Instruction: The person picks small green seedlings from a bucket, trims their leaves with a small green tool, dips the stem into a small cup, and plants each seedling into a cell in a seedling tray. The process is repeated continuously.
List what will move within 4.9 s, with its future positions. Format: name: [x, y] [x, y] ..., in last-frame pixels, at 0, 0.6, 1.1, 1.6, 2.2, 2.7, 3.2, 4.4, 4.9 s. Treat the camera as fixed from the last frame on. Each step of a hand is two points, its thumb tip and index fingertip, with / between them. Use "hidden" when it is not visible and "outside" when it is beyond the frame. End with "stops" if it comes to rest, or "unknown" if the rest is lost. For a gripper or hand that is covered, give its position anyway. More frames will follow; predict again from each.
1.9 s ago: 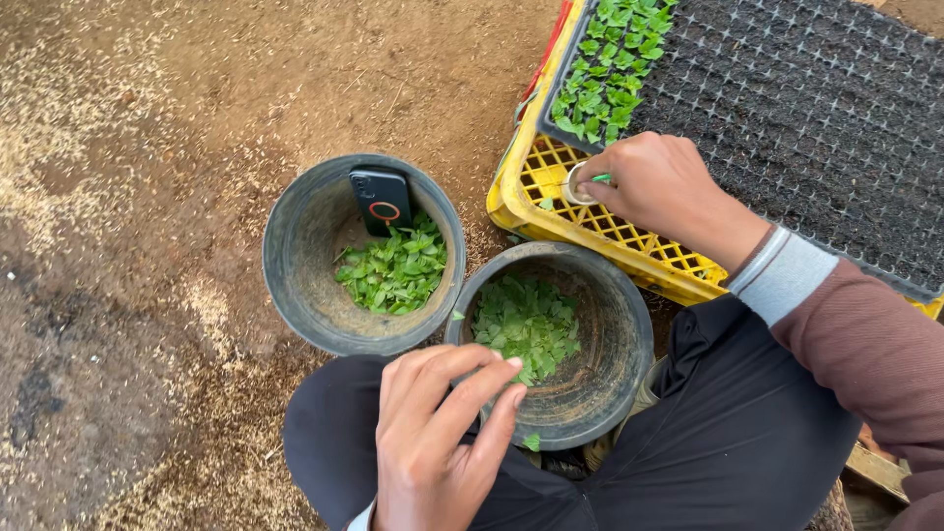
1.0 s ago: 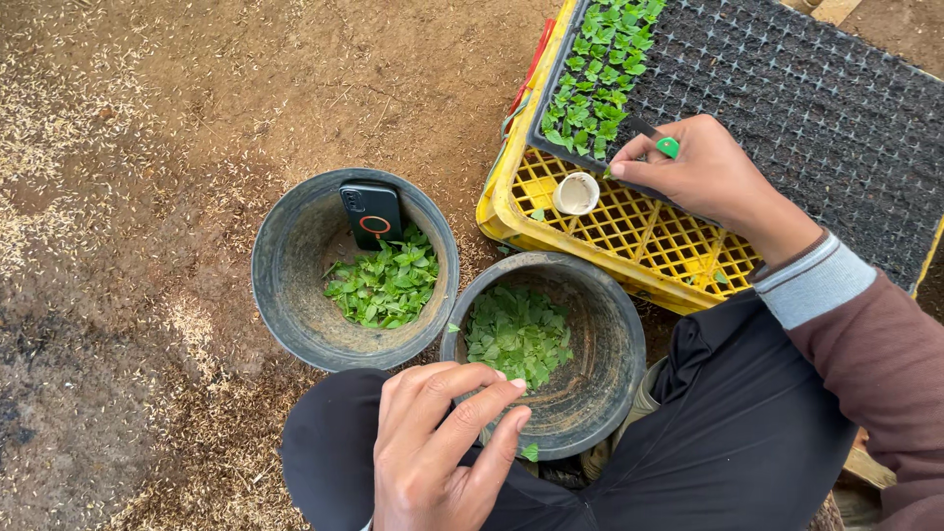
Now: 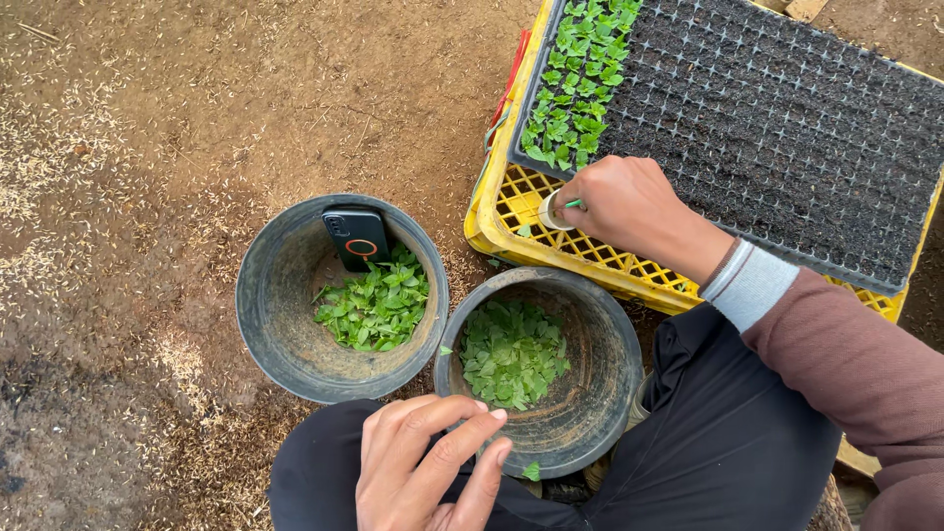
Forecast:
small green-handled knife: [574, 204] [610, 185] [659, 145] [627, 157] [626, 180] [602, 217] [628, 235] [625, 360] [612, 376]
small green seedling: hidden [579, 199] [609, 168] [598, 164] [597, 173] [597, 180] [596, 188] stops
small green seedling: hidden hidden hidden hidden hidden hidden hidden [491, 355] [535, 380]
left hand: [506, 442]/[493, 417] [507, 445]/[495, 420] [509, 443]/[497, 417] [507, 443]/[497, 418] [508, 446]/[496, 418] [473, 443]/[456, 418] [245, 348]/[242, 334] [471, 382]/[465, 374] [551, 434]/[551, 420]
right hand: [569, 215]/[559, 210] [586, 202]/[584, 194] [623, 166]/[625, 160] [605, 166]/[608, 157] [608, 191]/[604, 175] [586, 222]/[582, 214] [597, 242]/[603, 233] [552, 365]/[546, 335] [552, 393]/[541, 378]

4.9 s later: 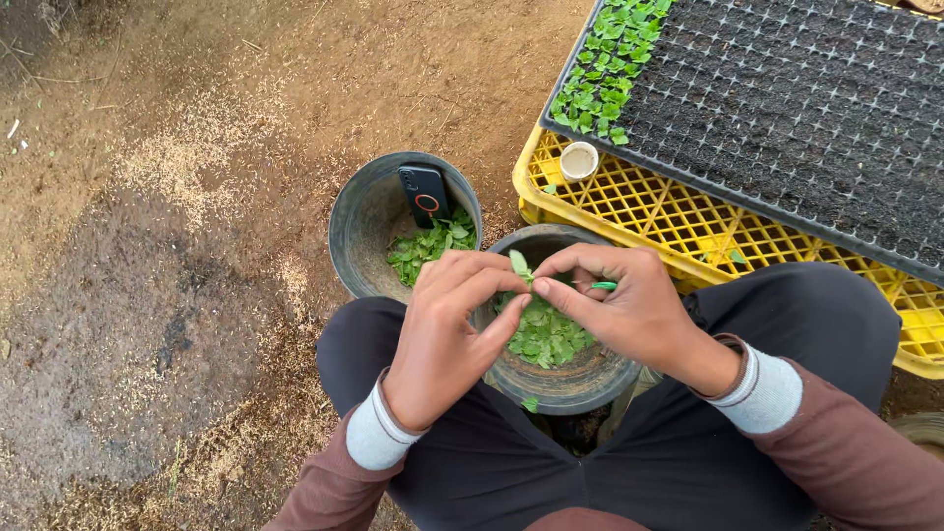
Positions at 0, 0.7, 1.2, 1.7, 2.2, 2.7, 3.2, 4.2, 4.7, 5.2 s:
small green-handled knife: [599, 286] [607, 264] [594, 272] [605, 297] [588, 301] [598, 306] [607, 306] [624, 306] [610, 308] [611, 353]
small green seedling: [522, 268] [544, 294] [536, 304] [512, 269] [528, 283] [523, 280] [528, 291] [535, 302] [540, 315] [529, 301]
left hand: [522, 305]/[519, 287] [534, 311]/[532, 282] [534, 316]/[533, 286] [513, 290]/[499, 273] [519, 298]/[513, 279] [513, 296]/[508, 278] [524, 309]/[515, 291] [523, 312]/[520, 292] [528, 322]/[521, 303] [518, 307]/[515, 291]
right hand: [541, 290]/[539, 281] [564, 284]/[553, 295] [551, 295]/[536, 301] [578, 303]/[569, 294] [559, 311]/[539, 282] [589, 309]/[544, 289] [556, 323]/[536, 293] [594, 314]/[577, 263] [572, 324]/[551, 297] [562, 363]/[575, 337]

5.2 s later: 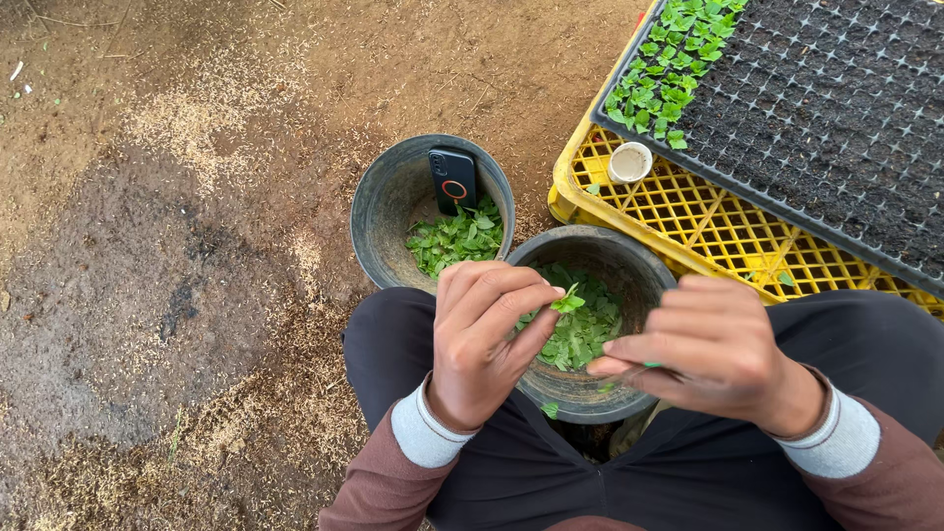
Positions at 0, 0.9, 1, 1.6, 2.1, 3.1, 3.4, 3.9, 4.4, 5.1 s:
small green-handled knife: [651, 363] [644, 304] [637, 311] [633, 306] [660, 153] [664, 130] [735, 92] [738, 86] [720, 89] [666, 263]
small green seedling: [568, 301] [586, 305] [597, 308] [578, 300] [612, 149] [667, 109] [684, 97] [698, 98] [690, 92] [673, 93]
left hand: [554, 306]/[555, 290] [570, 319]/[570, 301] [571, 322]/[574, 302] [550, 315]/[547, 299] [510, 292]/[503, 265] [505, 292]/[497, 270] [506, 292]/[498, 265] [505, 296]/[500, 269] [505, 293]/[501, 265] [390, 214]/[391, 204]
right hand: [594, 368]/[613, 343] [597, 340]/[583, 276] [586, 338]/[572, 293] [581, 315]/[577, 296] [637, 159]/[636, 144] [647, 144]/[660, 126] [693, 118]/[712, 90] [711, 101]/[732, 66] [706, 104]/[712, 62] [642, 274]/[657, 257]

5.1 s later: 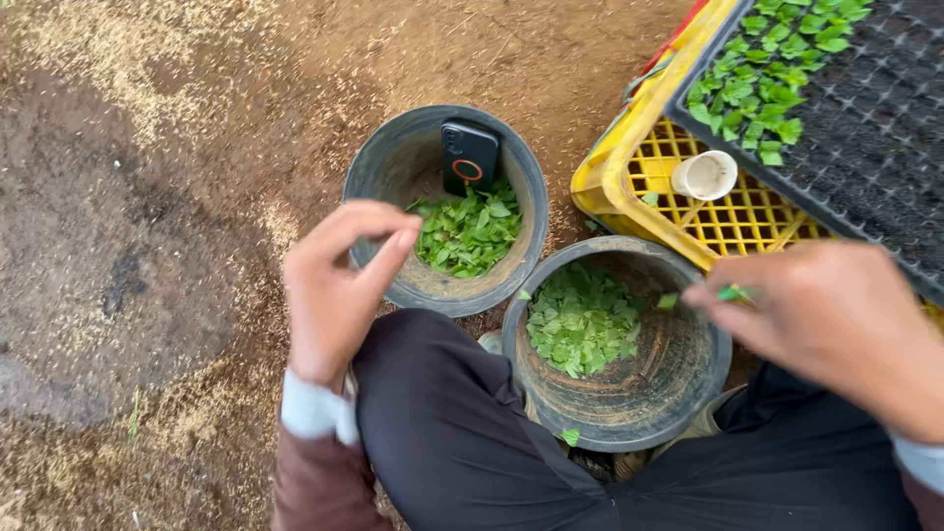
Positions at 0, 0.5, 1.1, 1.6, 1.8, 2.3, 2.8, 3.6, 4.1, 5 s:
small green-handled knife: [729, 294] [655, 331] [621, 332] [727, 373] [752, 406] hidden hidden hidden hidden [747, 336]
small green seedling: hidden hidden [483, 195] [609, 333] [661, 366] [655, 368] [635, 365] [633, 399] [617, 380] [654, 345]
left hand: [405, 237]/[406, 225] [464, 216]/[472, 209] [472, 206]/[467, 198] [585, 348]/[585, 337] [630, 376]/[638, 362] [629, 377]/[636, 364] [616, 390]/[620, 385] [614, 388]/[634, 375] [601, 376]/[609, 370] [631, 391]/[636, 375]
right hand: [701, 305]/[715, 284] [657, 347]/[661, 321] [635, 351]/[644, 329] [688, 376]/[676, 326] [698, 404]/[701, 366] [686, 400]/[671, 390] [730, 415]/[708, 422] [671, 412]/[649, 411] [696, 420]/[682, 418] [682, 350]/[679, 331]

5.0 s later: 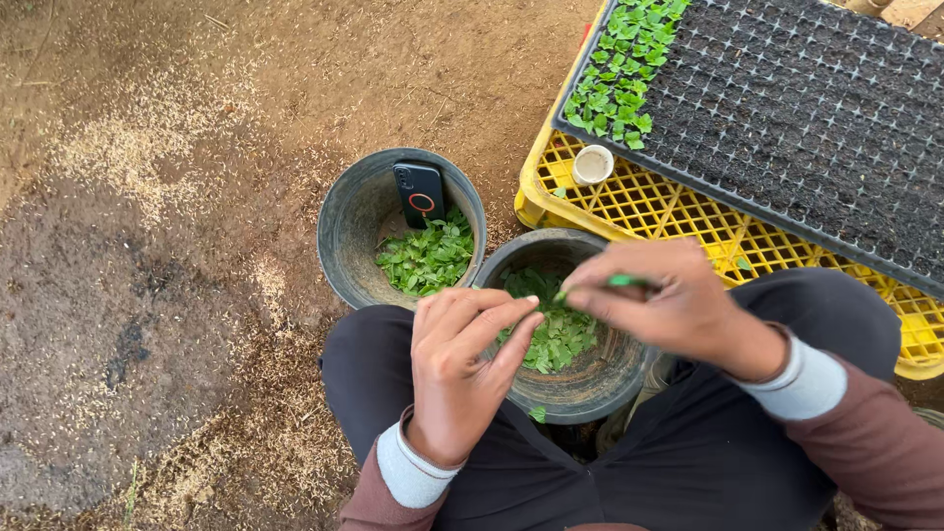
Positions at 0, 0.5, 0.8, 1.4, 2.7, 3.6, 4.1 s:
small green-handled knife: [621, 280] [624, 150] [612, 153] [643, 126] [617, 158] [711, 88] [691, 97]
small green seedling: [559, 298] [596, 163] [599, 156] [606, 140] hidden [668, 96] [664, 100]
left hand: [534, 321]/[528, 300] [508, 305]/[502, 283] [498, 302]/[494, 281] [493, 304]/[489, 286] [492, 313]/[491, 293] stops
right hand: [580, 299]/[574, 284] [609, 164]/[608, 156] [602, 166]/[597, 163] [618, 142]/[619, 135] [615, 167]/[606, 167] [678, 97]/[683, 90] [668, 101]/[669, 99]

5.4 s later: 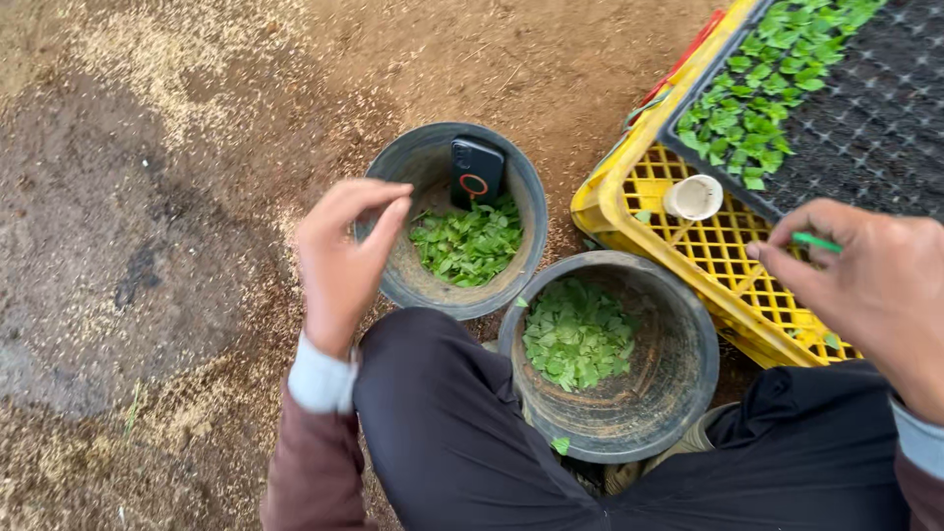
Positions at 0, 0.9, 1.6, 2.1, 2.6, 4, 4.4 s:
small green-handled knife: [808, 240] [792, 270] [783, 270] [779, 255] [780, 283] hidden hidden
small green seedling: hidden hidden [443, 210] [415, 222] [464, 212] [660, 367] [657, 395]
left hand: [401, 210]/[402, 196] [459, 244]/[472, 218] [444, 229]/[453, 199] [413, 237]/[423, 163] [450, 222]/[443, 127] [626, 371]/[660, 308] [633, 377]/[654, 311]
right hand: [756, 241]/[784, 241] [748, 264]/[755, 255] [744, 268]/[758, 258] [754, 259]/[757, 245] [745, 289]/[753, 265] [697, 416]/[698, 414] [680, 417]/[686, 397]

